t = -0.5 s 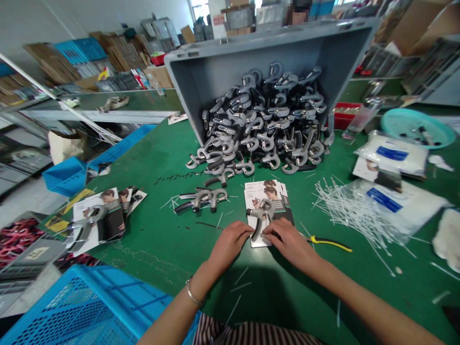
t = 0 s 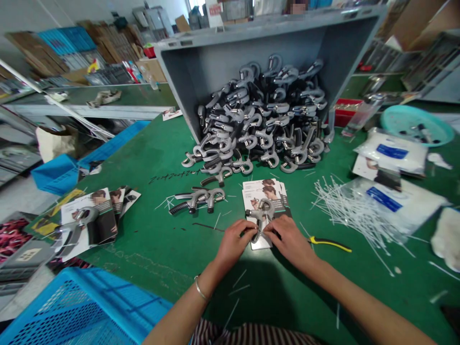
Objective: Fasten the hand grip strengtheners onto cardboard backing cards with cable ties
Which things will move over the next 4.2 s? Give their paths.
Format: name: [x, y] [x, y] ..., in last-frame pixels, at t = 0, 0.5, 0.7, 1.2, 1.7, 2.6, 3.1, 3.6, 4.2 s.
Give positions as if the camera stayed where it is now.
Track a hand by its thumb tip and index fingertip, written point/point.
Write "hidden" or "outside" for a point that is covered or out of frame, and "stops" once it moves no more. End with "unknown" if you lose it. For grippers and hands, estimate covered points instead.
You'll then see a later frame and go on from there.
gray and black hand grip strengthener: [262, 216] [262, 214] [262, 214] [263, 214] [266, 213] [264, 227] [263, 224] [262, 222] [255, 207]
printed cardboard backing card: [267, 219] [267, 219] [267, 219] [268, 218] [270, 217] [265, 232] [264, 229] [262, 227] [260, 208]
yellow and black cutting pliers: [315, 241] [315, 241] [315, 241] [315, 241] [315, 241] [322, 255] [290, 242] [288, 240] [283, 285]
white cable tie: [260, 231] [260, 231] [259, 232] [259, 233] [254, 232] [260, 252] [258, 250] [257, 249] [258, 236]
left hand: [256, 231]/[258, 230] [257, 233]/[260, 233] [258, 233]/[260, 235] [258, 233]/[256, 238] [256, 238]/[256, 230] [260, 235]/[254, 227] [257, 232]/[253, 225] [257, 231]/[252, 224] [250, 218]/[249, 210]
right hand: [264, 233]/[266, 235] [264, 233]/[265, 236] [263, 233]/[264, 236] [260, 235]/[261, 235] [259, 237]/[259, 240] [320, 266]/[307, 246] [295, 247]/[289, 222] [292, 246]/[284, 230] [287, 292]/[260, 281]

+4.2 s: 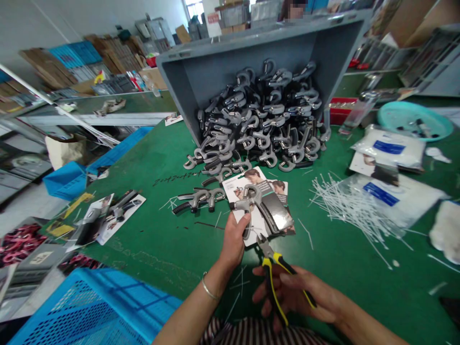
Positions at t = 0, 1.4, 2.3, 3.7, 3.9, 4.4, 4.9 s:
gray and black hand grip strengthener: [252, 203] [113, 223] stops
printed cardboard backing card: [257, 204] [118, 223] stops
yellow and black cutting pliers: [277, 272] [320, 257] stops
printed cardboard backing card: [279, 199] [279, 199] [259, 213] [256, 229] [259, 232] [261, 238] [257, 228]
white cable tie: hidden hidden [310, 205] [258, 220] stops
right hand: [283, 281]/[258, 273] [319, 227]/[316, 221] [320, 187]/[322, 187] [262, 220]/[262, 220] [263, 221]/[262, 221] [264, 220]/[263, 221] [263, 224]/[262, 224]

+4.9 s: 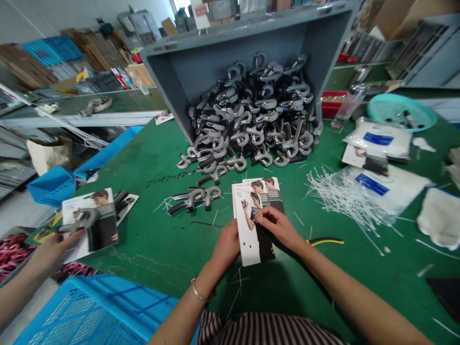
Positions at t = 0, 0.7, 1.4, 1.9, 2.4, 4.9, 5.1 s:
printed cardboard backing card: [253, 223] [249, 221] [257, 211] [260, 212] [258, 223] [274, 243] [268, 262]
white cable tie: [255, 217] [252, 217] [262, 202] [265, 203] [266, 215] hidden hidden
white cable tie: hidden hidden hidden [303, 172] [324, 166] hidden [241, 231]
left hand: [249, 235]/[252, 236] [235, 223]/[237, 220] [249, 218]/[246, 216] [245, 214]/[242, 209] [238, 214]/[237, 210] [241, 243]/[245, 235] [241, 248]/[244, 236]
right hand: [259, 219]/[258, 219] [256, 218]/[255, 221] [319, 179]/[324, 185] [308, 175]/[309, 177] [326, 154]/[321, 155] [243, 228]/[248, 234] [242, 227]/[247, 228]

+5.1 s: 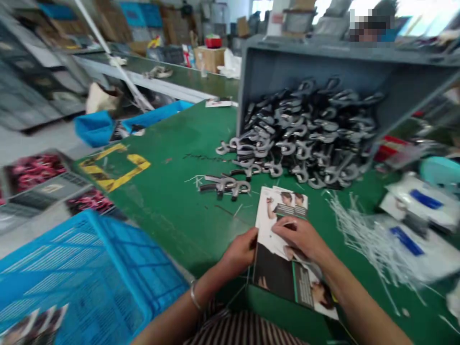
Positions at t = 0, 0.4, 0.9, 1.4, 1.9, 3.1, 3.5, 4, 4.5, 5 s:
yellow and black cutting pliers: [358, 298] [358, 298] [358, 298] [358, 298] [358, 298] [358, 298] [347, 309] [350, 291] stops
printed cardboard backing card: [291, 272] [307, 272] [298, 266] [301, 264] [309, 266] [295, 228] [297, 222] [301, 226] stops
gray and black hand grip strengthener: hidden hidden hidden hidden hidden hidden hidden hidden [343, 174] [315, 243]
white cable tie: hidden hidden hidden hidden hidden [279, 218] [283, 218] stops
white cable tie: [273, 232] [285, 230] [286, 230] [281, 242] [283, 250] [275, 239] [282, 234] [281, 244] stops
left hand: [269, 248]/[273, 237] [266, 249]/[271, 254] [273, 243]/[278, 248] [280, 246]/[274, 226] [284, 234]/[277, 232] [274, 235]/[264, 230] [279, 231]/[272, 226] [268, 236]/[260, 239] [261, 228]/[256, 234] [296, 252]/[304, 234]
right hand: [278, 229]/[279, 232] [285, 230]/[284, 232] [288, 233]/[283, 234] [281, 245]/[281, 242] [279, 248]/[278, 243] [347, 261]/[338, 253] [354, 331]/[344, 300] [334, 217]/[327, 216] [345, 172]/[343, 178] [326, 228]/[309, 231]

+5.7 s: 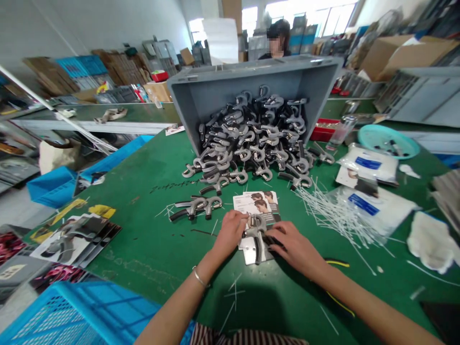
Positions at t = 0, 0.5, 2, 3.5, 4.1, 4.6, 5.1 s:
left hand: [248, 222]/[252, 217] [259, 223]/[261, 223] [266, 236]/[266, 239] [246, 244]/[249, 246] [248, 244]/[249, 245] [250, 247]/[252, 248] [251, 246]/[253, 247]
right hand: [272, 245]/[266, 237] [262, 223]/[262, 228] [265, 226]/[262, 220] [253, 243]/[253, 245] [255, 244]/[259, 246] stops

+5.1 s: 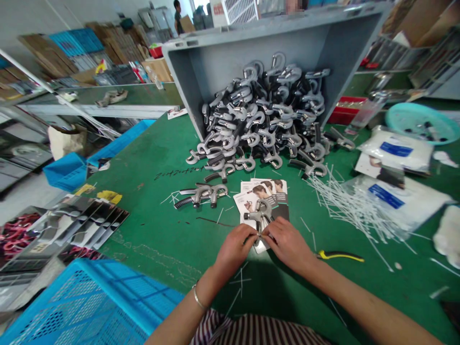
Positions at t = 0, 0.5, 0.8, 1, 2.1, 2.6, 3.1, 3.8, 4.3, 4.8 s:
yellow and black cutting pliers: [326, 257] [326, 257] [326, 257] [326, 257] hidden hidden hidden [279, 277] [286, 275] [280, 276]
printed cardboard backing card: [259, 219] [258, 220] [258, 219] [257, 220] [265, 213] [251, 211] [231, 244] [245, 205] [259, 203] [258, 213]
gray and black hand grip strengthener: [259, 216] [260, 216] [260, 216] [260, 217] [264, 210] [249, 217] [232, 235] [249, 210] [266, 218] [257, 216]
white cable tie: [259, 236] [257, 238] [260, 237] [260, 239] hidden hidden hidden [259, 240] [271, 244] [263, 243]
left hand: [258, 237]/[260, 239] [253, 243]/[256, 246] [258, 240]/[259, 243] [265, 245]/[264, 233] [258, 230]/[249, 219] [243, 230]/[239, 221] [224, 251]/[232, 237] [254, 237]/[242, 216] [265, 247]/[252, 226] [257, 242]/[249, 224]

